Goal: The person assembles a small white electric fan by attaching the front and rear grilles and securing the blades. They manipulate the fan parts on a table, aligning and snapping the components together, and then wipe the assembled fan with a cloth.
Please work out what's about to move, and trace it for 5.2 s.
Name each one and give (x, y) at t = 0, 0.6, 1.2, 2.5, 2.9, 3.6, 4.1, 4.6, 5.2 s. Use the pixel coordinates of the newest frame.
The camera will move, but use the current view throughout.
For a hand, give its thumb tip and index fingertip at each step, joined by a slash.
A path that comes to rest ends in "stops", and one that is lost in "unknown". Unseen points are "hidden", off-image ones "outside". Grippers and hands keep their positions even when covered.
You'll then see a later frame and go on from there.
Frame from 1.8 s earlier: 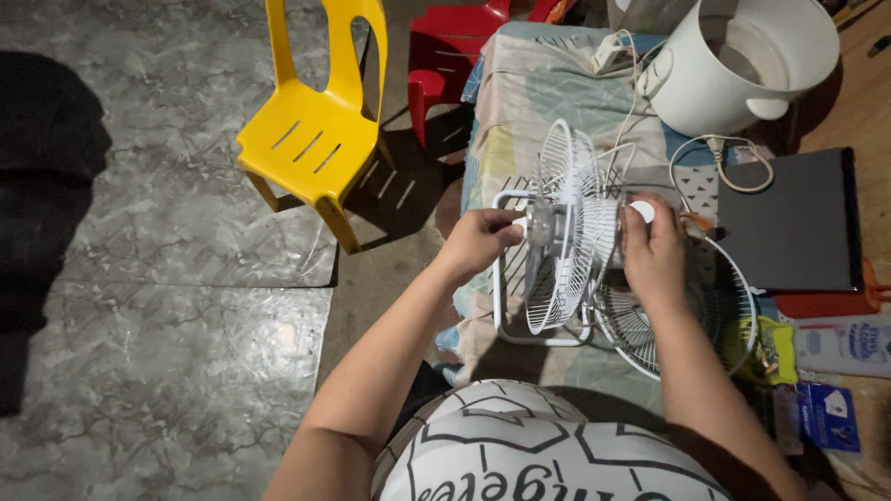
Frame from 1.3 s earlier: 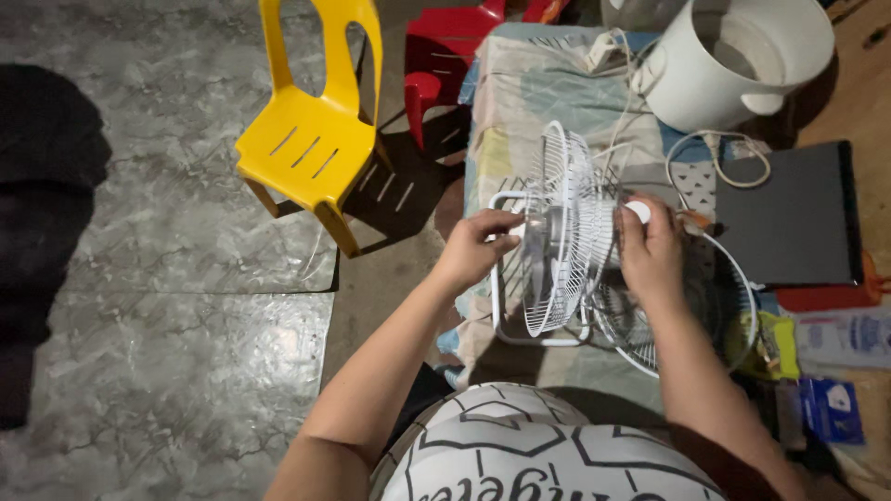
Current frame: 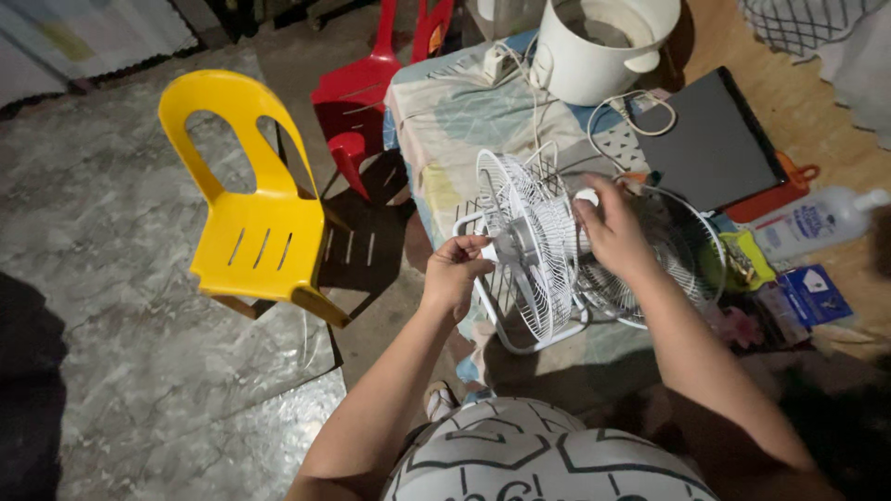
small white electric fan: (540, 239) (532, 250) (534, 250) (532, 252) stops
left hand: (492, 266)/(485, 243) (486, 268)/(479, 244) (487, 264)/(484, 250) (482, 254)/(477, 246) (479, 243)/(486, 266) (489, 263)/(483, 252) (482, 261)/(483, 255) (479, 256)/(481, 256) (490, 273)/(483, 255)
right hand: (582, 201)/(588, 177) (480, 182)/(474, 174) (487, 181)/(477, 175) (484, 181)/(476, 175) (482, 183)/(474, 177) stops

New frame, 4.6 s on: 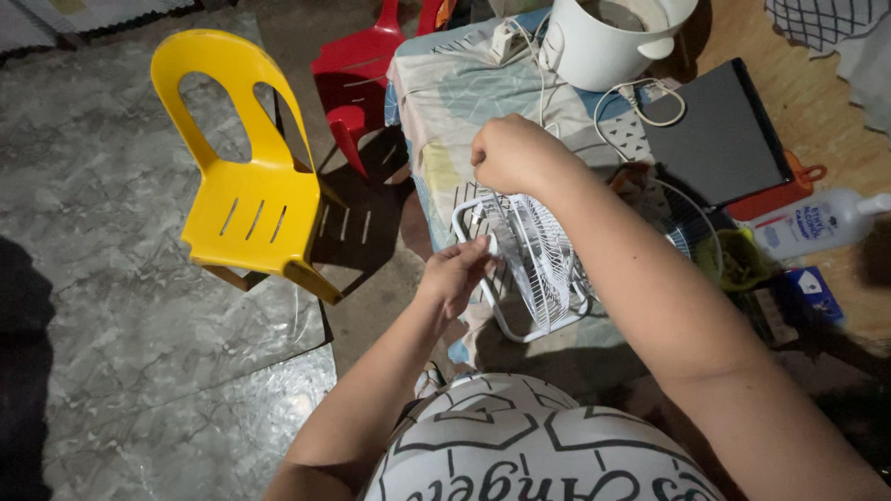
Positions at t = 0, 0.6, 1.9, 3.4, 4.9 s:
small white electric fan: (535, 246) (535, 246) (573, 239) (502, 218) (487, 192)
white blade lock cap: (491, 245) (486, 246) hidden (443, 218) (447, 226)
left hand: (480, 242)/(481, 242) (491, 260)/(484, 241) (500, 262)/(502, 268) (439, 209)/(466, 209) (418, 163)/(425, 164)
right hand: (488, 170)/(478, 163) (487, 171)/(477, 167) (510, 267)/(494, 270) (439, 219)/(440, 223) (439, 218)/(452, 234)

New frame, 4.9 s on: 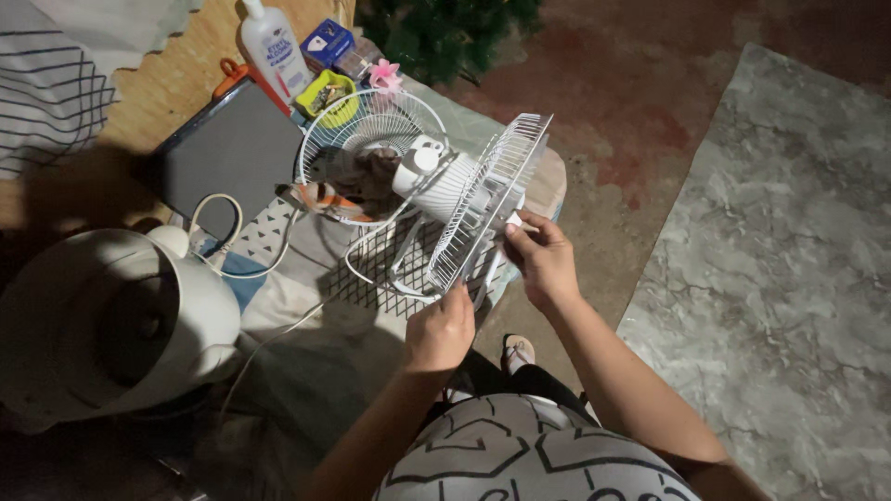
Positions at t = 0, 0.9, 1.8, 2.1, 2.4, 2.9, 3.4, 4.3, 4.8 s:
right hand: (513, 231)/(515, 216) (514, 233)/(523, 217) (521, 221)/(517, 212) (511, 228)/(513, 216) (507, 228)/(513, 218) (530, 211)/(519, 214) (528, 218)/(512, 224) (531, 229)/(530, 219) (522, 235)/(525, 218)

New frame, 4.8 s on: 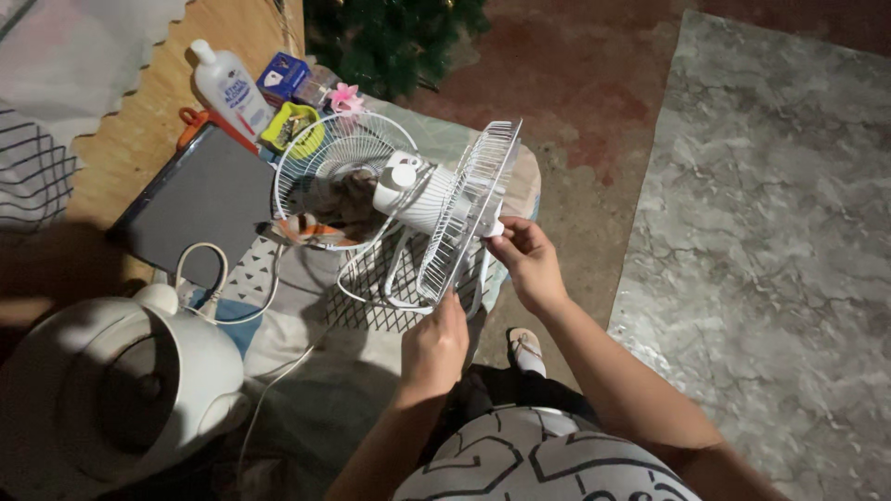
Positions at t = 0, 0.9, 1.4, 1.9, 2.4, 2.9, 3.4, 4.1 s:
left hand: (460, 303)/(451, 292) (482, 264)/(445, 210) (474, 262)/(444, 215) (471, 261)/(444, 212) stops
right hand: (499, 238)/(499, 221) (498, 237)/(504, 220) (502, 236)/(505, 220) (506, 217)/(496, 239) (495, 229)/(493, 226) (496, 233)/(499, 214) (497, 231)/(497, 212) (494, 237)/(499, 224)

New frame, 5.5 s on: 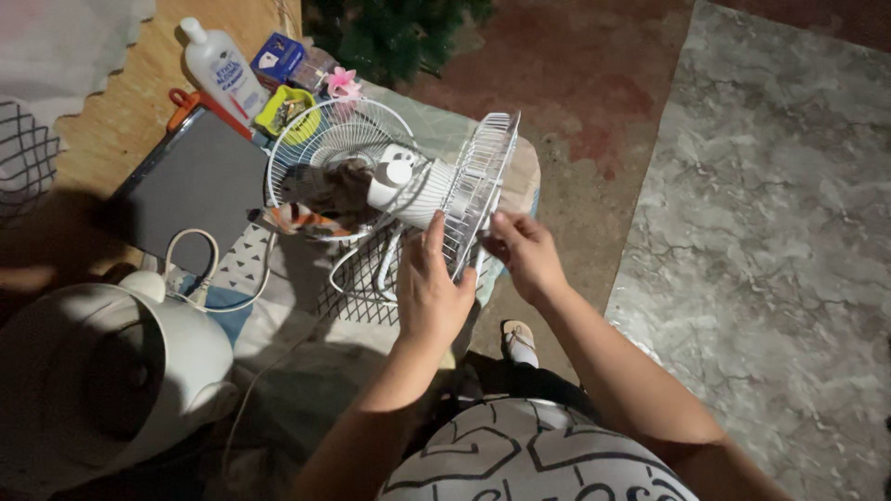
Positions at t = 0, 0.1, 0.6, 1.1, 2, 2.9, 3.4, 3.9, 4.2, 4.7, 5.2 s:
small white electric fan: (451, 198) (448, 196) (452, 200) (451, 199) (451, 197) (453, 196) (457, 203) (506, 176) (506, 176) (506, 176) (511, 152)
left hand: (465, 267)/(433, 212) (465, 266)/(433, 212) (464, 267)/(433, 211) (463, 266)/(432, 212) (462, 264)/(431, 210) (462, 263)/(433, 211) (464, 268)/(438, 217) (447, 247)/(398, 234) (460, 253)/(408, 275) (442, 243)/(410, 265) (439, 219)/(429, 228)
right hand: (503, 216)/(490, 220) (496, 223)/(483, 226) (491, 228)/(493, 218) (488, 231)/(494, 215) (499, 220)/(492, 216) (491, 223)/(485, 222) (498, 223)/(495, 233) (548, 187)/(541, 189) (575, 103)/(563, 99) (508, 146)/(480, 159) (478, 156)/(461, 146)

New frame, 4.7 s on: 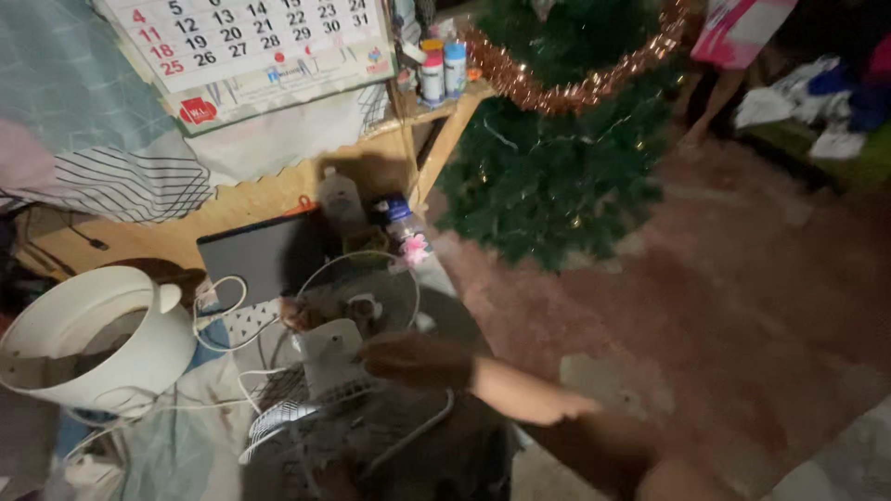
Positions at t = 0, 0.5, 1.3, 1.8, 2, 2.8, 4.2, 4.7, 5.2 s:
small white electric fan: (341, 397) (383, 371) (378, 361) (373, 359) (373, 360) (369, 368) (324, 405) (327, 416) (333, 416)
brown and orange cloth: (309, 312) (309, 312) (309, 312) (309, 312) (309, 312) (309, 312) (309, 312) (302, 324) (257, 279)
left hand: (309, 406)/(278, 405) (333, 386)/(331, 388) (349, 407)/(349, 406) (364, 397)/(353, 404) (371, 397)/(352, 405) (349, 411)/(360, 415) (353, 432)/(335, 440) (348, 438)/(332, 447) (350, 437)/(334, 449)
right hand: (370, 363)/(355, 359) (357, 355)/(340, 338) (294, 402)/(283, 405) (298, 385)/(283, 397) (302, 383)/(288, 396) (295, 400)/(280, 417) (283, 282)/(273, 281) (313, 318)/(303, 320) (228, 242)/(227, 237)

